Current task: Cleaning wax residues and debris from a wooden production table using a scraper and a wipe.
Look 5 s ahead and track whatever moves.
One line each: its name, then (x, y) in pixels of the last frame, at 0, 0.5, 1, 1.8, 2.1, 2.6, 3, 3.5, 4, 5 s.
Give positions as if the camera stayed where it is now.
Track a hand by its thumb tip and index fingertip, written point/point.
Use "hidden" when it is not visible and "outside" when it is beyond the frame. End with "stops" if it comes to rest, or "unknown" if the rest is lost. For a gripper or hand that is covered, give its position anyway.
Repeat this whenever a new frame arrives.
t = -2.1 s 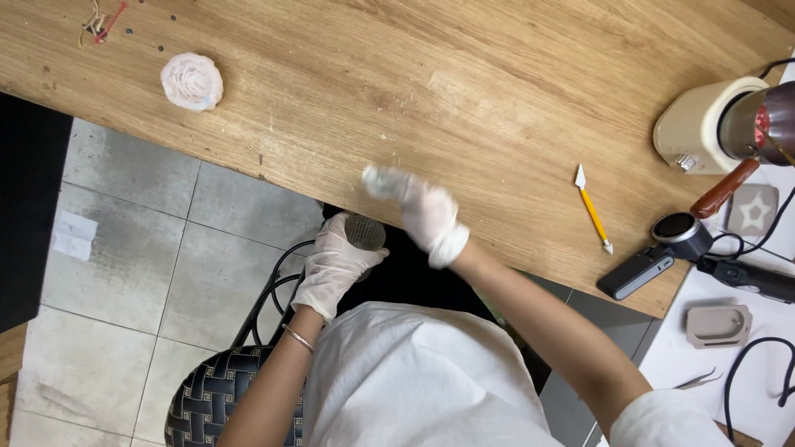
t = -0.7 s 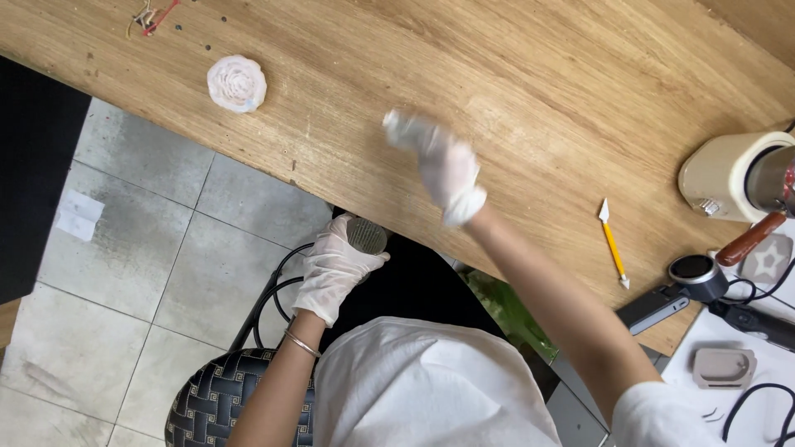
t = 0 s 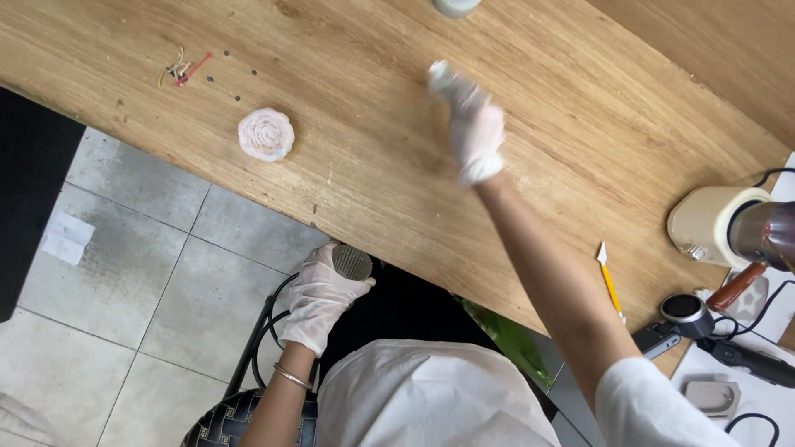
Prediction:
small ribbed metal cup: (352, 262) (340, 259) (346, 261) (315, 244) (324, 236) (326, 243) (325, 237) (318, 236) (334, 258) (378, 276)
crumpled white wipe: (442, 78) (353, 236) (386, 204) (434, 35) (329, 209) (388, 3) (317, 187) (348, 176) (581, 150) (398, 259)
left hand: (372, 278)/(340, 247) (360, 270)/(338, 240) (365, 281)/(338, 237) (340, 260)/(308, 227) (342, 253)/(306, 218) (346, 257)/(312, 225) (342, 256)/(310, 216) (337, 257)/(301, 218) (350, 281)/(325, 234) (400, 297)/(372, 260)
right hand: (455, 89)/(434, 85) (386, 232)/(359, 217) (406, 209)/(398, 193) (438, 48)/(431, 36) (350, 205)/(338, 196) (392, 11)/(385, 17) (344, 205)/(327, 204) (387, 165)/(371, 143) (577, 147)/(573, 149) (410, 267)/(396, 254)

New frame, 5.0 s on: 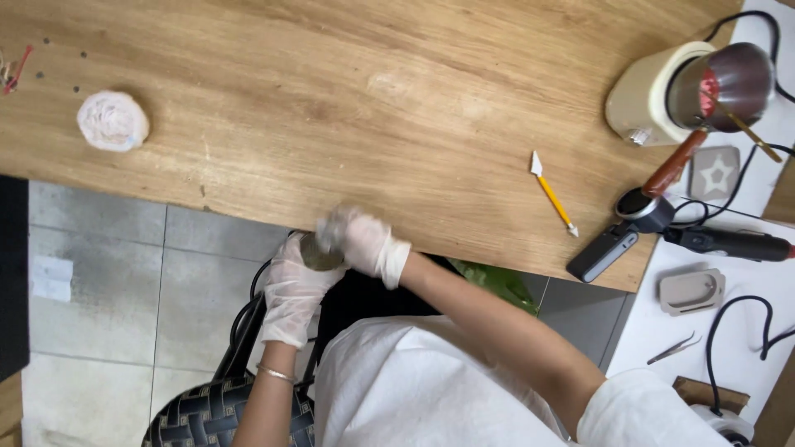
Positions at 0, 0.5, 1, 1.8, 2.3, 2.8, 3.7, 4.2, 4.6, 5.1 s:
small ribbed metal cup: (319, 252) (328, 254) (327, 253) (328, 256) (325, 257) (329, 251) (330, 253) (334, 253) (332, 256) (335, 262)
crumpled white wipe: (330, 228) (439, 152) stops
yellow scraper tool with white tips: (553, 196) (540, 188) (422, 215) (440, 155) (426, 146) (426, 118) (390, 98) (409, 129) (413, 106) (424, 159)
left hand: (347, 268)/(309, 236) (360, 268)/(333, 243) (353, 267)/(310, 237) stops
right hand: (350, 234)/(330, 224) (524, 171)/(541, 138) (415, 214)/(411, 193) (425, 147)/(427, 147) (413, 145)/(409, 138) (421, 122)/(415, 117) (398, 103)/(387, 100) (409, 136)/(406, 133) (411, 106)/(404, 97) (428, 161)/(402, 126)

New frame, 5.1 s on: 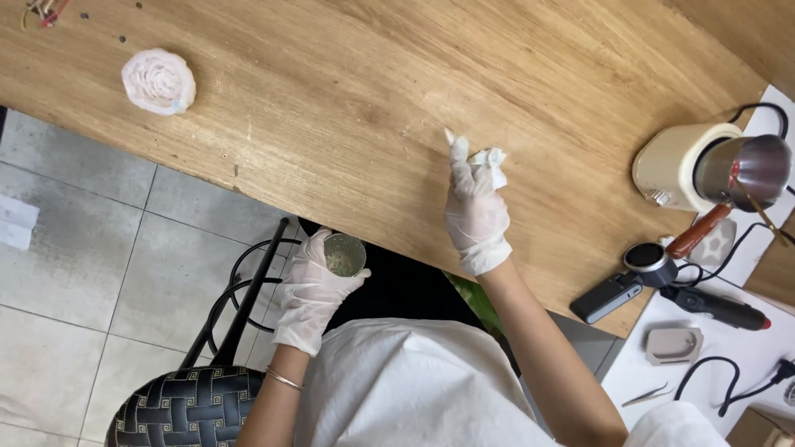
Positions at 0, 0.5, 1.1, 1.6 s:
crumpled white wipe: (491, 165) (491, 165) (481, 106) (349, 248)
yellow scraper tool with white tips: (465, 170) (518, 173) (554, 197) (554, 197)
left hand: (365, 266)/(327, 222) (373, 265)/(340, 222) (375, 267)/(343, 225) (375, 260)/(360, 235)
right hand: (462, 172)/(447, 133) (516, 184)/(519, 162) (470, 118)/(477, 101) (370, 251)/(344, 242)

